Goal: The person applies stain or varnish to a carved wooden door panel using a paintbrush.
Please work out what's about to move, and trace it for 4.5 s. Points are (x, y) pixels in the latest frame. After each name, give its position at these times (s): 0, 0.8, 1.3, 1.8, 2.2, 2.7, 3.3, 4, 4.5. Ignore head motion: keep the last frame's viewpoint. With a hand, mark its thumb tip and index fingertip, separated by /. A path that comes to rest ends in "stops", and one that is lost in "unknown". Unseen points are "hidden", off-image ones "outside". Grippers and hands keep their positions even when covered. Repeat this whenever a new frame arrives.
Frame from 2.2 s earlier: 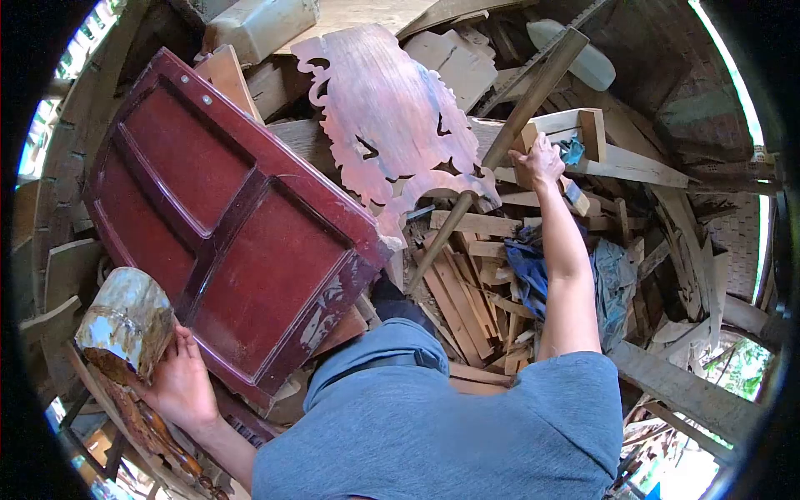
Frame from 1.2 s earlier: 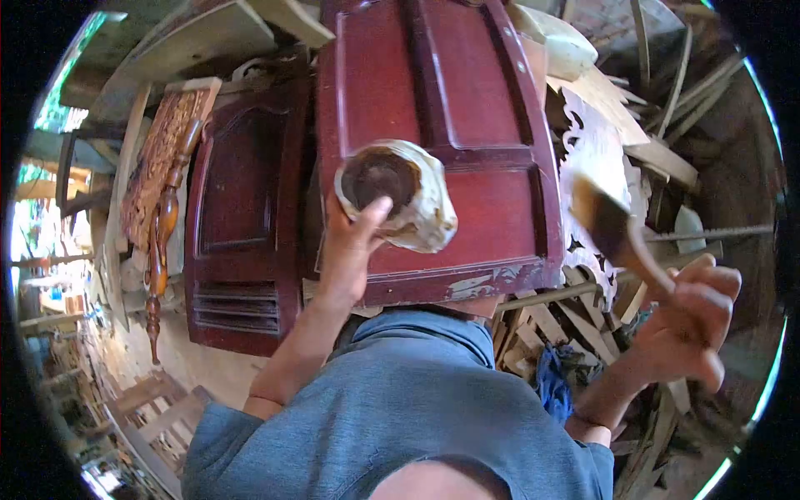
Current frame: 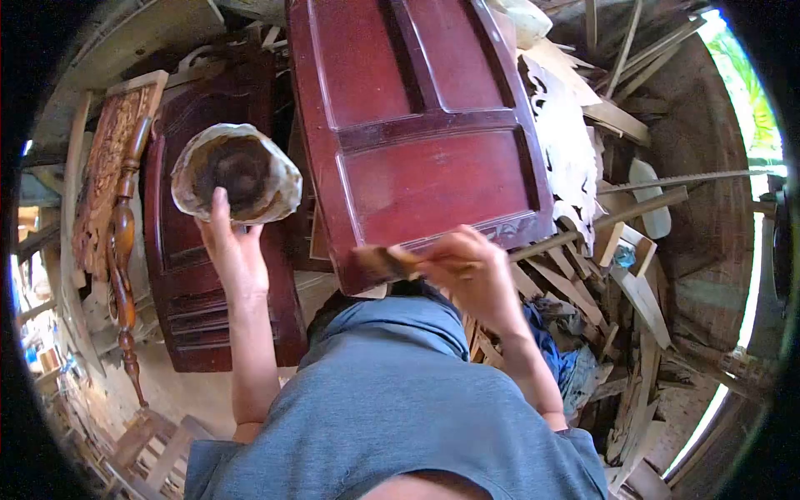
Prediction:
stained cut-off plastic container: (235, 175) (219, 205) (221, 226) (218, 224) (215, 216) (212, 225) (221, 221) (235, 216) (241, 198)
wooden-handled paintbrush: (402, 262) (446, 207) (373, 207) (493, 147) (377, 173) (375, 176) (396, 157) (531, 131) (553, 140)
left hand: (218, 192)/(202, 176) (201, 229)/(189, 204) (209, 248)/(199, 225) (206, 247)/(202, 224) (198, 242)/(198, 217) (197, 252)/(196, 226) (208, 248)/(206, 224) (221, 245)/(214, 221) (224, 226)/(217, 201)
right hand: (434, 266)/(439, 254) (476, 223)/(471, 214) (376, 231)/(378, 227) (504, 150)/(505, 154) (385, 188)/(389, 179) (394, 179)/(387, 166) (423, 177)/(410, 156) (531, 154)/(529, 147) (567, 152)/(565, 144)

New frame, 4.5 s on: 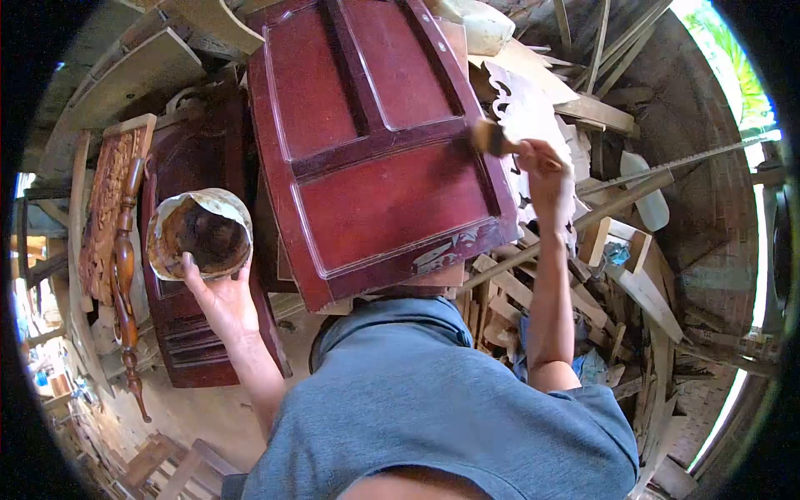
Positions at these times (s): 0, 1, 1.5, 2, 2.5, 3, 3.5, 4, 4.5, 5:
stained cut-off plastic container: (200, 235) (211, 212) (209, 230) (228, 236) (212, 245) (205, 253) (205, 234) (210, 221) (220, 211) (228, 197)
wooden-handled paintbrush: (500, 142) (481, 203) (370, 136) (249, 169) (290, 157) (267, 7) (249, 32) outside (430, 12) (490, 110)
left hand: (183, 259)/(185, 238) (188, 232)/(196, 213) (190, 248)/(199, 229) (218, 250)/(200, 253) (202, 259)/(185, 269) (194, 268)/(186, 271) (193, 243)/(186, 248) (198, 230)/(192, 234) (205, 221)/(199, 223) (212, 208)/(208, 205)
right hand: (516, 152)/(514, 145) (479, 216)/(481, 214) (400, 133)/(396, 125) (292, 156)/(282, 145) (302, 126)/(301, 125) (256, 11)/(259, 15) (244, 21)/(247, 21) outside (445, 16)/(441, 14) (514, 101)/(501, 98)

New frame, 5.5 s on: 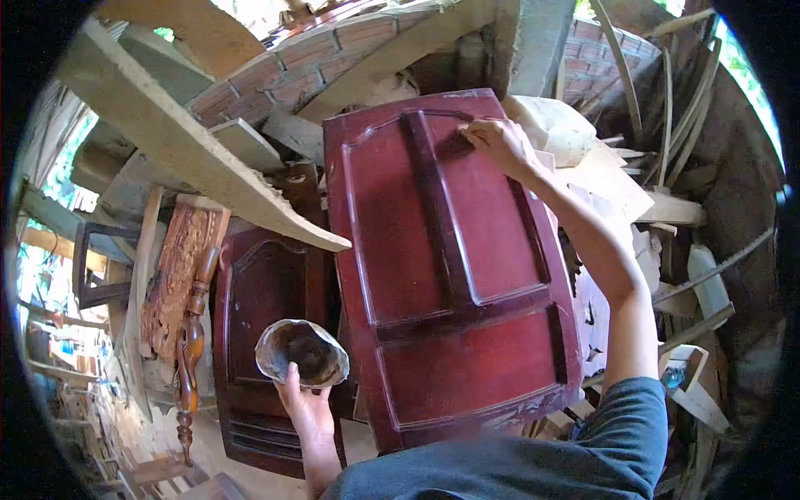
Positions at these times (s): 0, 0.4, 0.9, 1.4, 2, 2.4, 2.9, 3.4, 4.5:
stained cut-off plastic container: (301, 354) (299, 358) (307, 360) (298, 381) (294, 374) (296, 366) (294, 364) (298, 347) (287, 369)
wooden-handled paintbrush: (468, 131) (441, 133) (529, 294) (556, 252) (488, 139) (529, 252) (497, 126) (417, 137) (376, 272)
left hand: (288, 369)/(280, 354) (285, 373)/(278, 358) (293, 377)/(287, 357) (284, 401)/(278, 377) (281, 391)/(271, 373) (283, 382)/(277, 365) (282, 381)/(271, 364) (287, 363)/(275, 347) (274, 386)/(274, 369)
right hand: (468, 133)/(473, 135) (451, 138)/(448, 133) (558, 288)/(544, 284) (562, 235)/(566, 241) (503, 145)/(499, 137) (548, 239)/(541, 240) (515, 132)/(510, 127) (426, 127)/(423, 122) (387, 285)/(381, 280)

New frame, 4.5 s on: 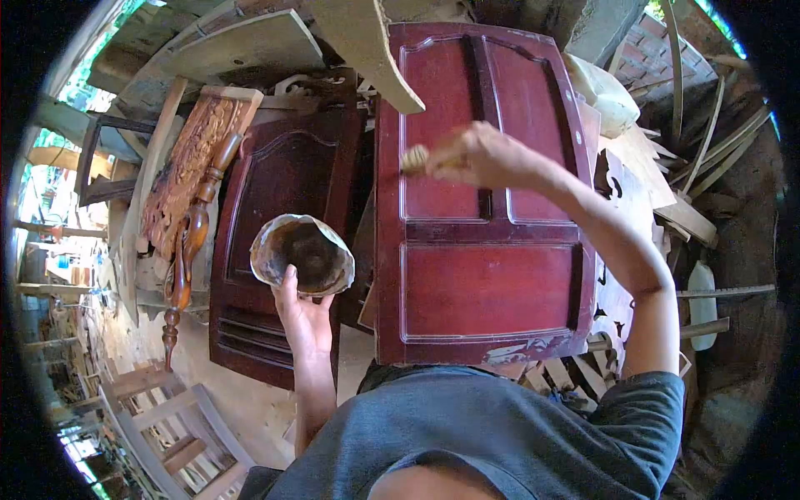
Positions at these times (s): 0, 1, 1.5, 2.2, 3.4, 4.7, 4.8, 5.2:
stained cut-off plastic container: (302, 255) (290, 310) (286, 304) (305, 287) (303, 263) (309, 285) (309, 285) (320, 280)
wooden-handled paintbrush: (428, 160) (413, 215) (536, 216) (623, 193) (395, 53) (437, 230) (483, 236) (514, 252)
left hand: (286, 271)/(285, 256) (276, 330)/(274, 309) (272, 326)/(263, 302) (287, 306)/(288, 284) (288, 279)/(292, 259) (290, 309)/(292, 276) (289, 309)/(292, 275) (302, 301)/(305, 271)
right hand: (436, 175)/(430, 170) (416, 191)/(424, 191) (555, 193)/(556, 196) (631, 192)/(630, 191) (401, 60)/(393, 51) (449, 217)/(455, 210) (500, 225)/(508, 226) (532, 252)/(535, 246)

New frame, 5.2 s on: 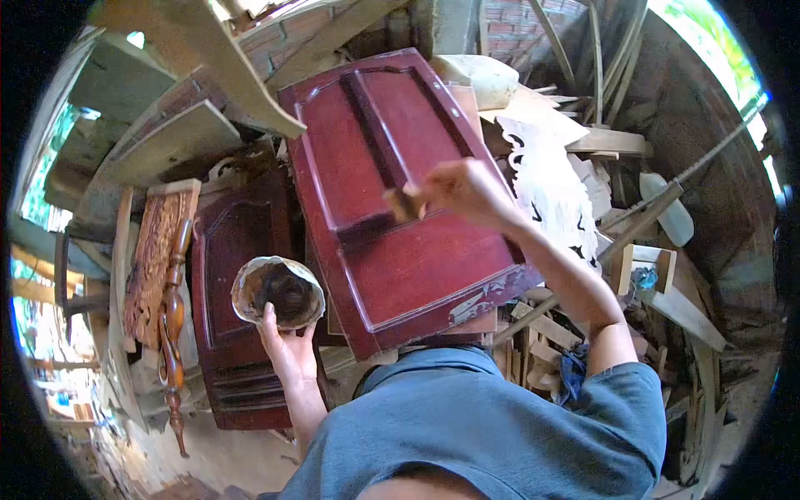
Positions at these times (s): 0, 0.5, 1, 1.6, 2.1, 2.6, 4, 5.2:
stained cut-off plastic container: (278, 292) (283, 297) (277, 307) (262, 301) (254, 301) (252, 304) (269, 293) (269, 308)
wooden-handled paintbrush: (411, 201) (480, 179) (477, 154) (400, 245) (334, 273) (338, 266) (500, 182) (369, 199)
left hand: (265, 308)/(266, 294) (271, 313)/(268, 300) (267, 323)/(263, 308) (251, 316)/(252, 304) (241, 315)/(246, 302) (240, 319)/(243, 306) (256, 308)/(259, 297) (264, 320)/(234, 323)
right hand: (422, 193)/(428, 191) (501, 169)/(498, 169) (491, 162)/(489, 154) (414, 235)/(421, 238) (350, 277)/(348, 272) (356, 261)/(360, 260) (508, 175)/(511, 184) (374, 200)/(382, 198)

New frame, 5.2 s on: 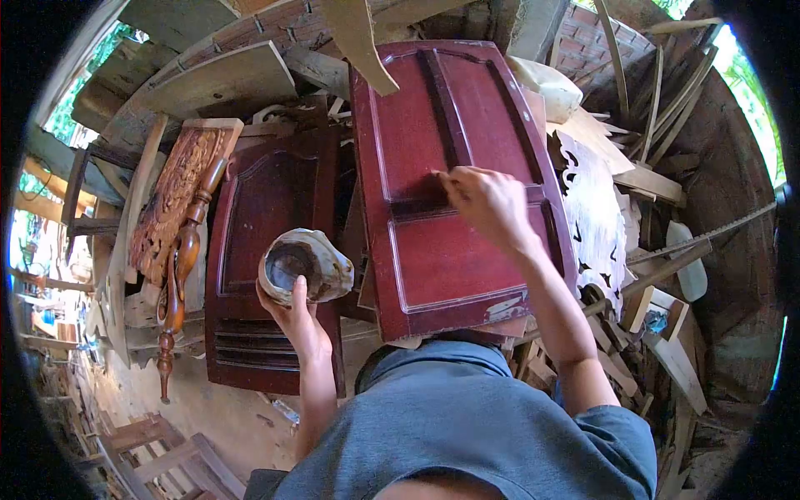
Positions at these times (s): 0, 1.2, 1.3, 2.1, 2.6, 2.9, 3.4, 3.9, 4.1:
stained cut-off plastic container: (305, 267) (304, 265) (302, 264) (310, 248) (308, 267) (299, 275) (285, 273) (297, 265) (299, 265)
wooden-handled paintbrush: (444, 179) (391, 150) (387, 136) (429, 94) (452, 175) (388, 231) (393, 236) (406, 308) (496, 301)
left hand: (299, 279)/(260, 276) (294, 278)/(264, 272) (293, 277)/(265, 273) (298, 257)/(276, 251) (297, 281)/(275, 266) (289, 289)/(269, 274) (274, 286)/(267, 272) (283, 278)/(276, 264) (282, 277)/(284, 262)
right hand: (450, 180)/(456, 181) (404, 137)/(401, 132) (400, 120)/(396, 116) (431, 109)/(428, 102) (457, 177)/(463, 178) (401, 220)/(397, 218) (410, 246)/(410, 240) (428, 305)/(428, 300) (523, 296)/(520, 294)

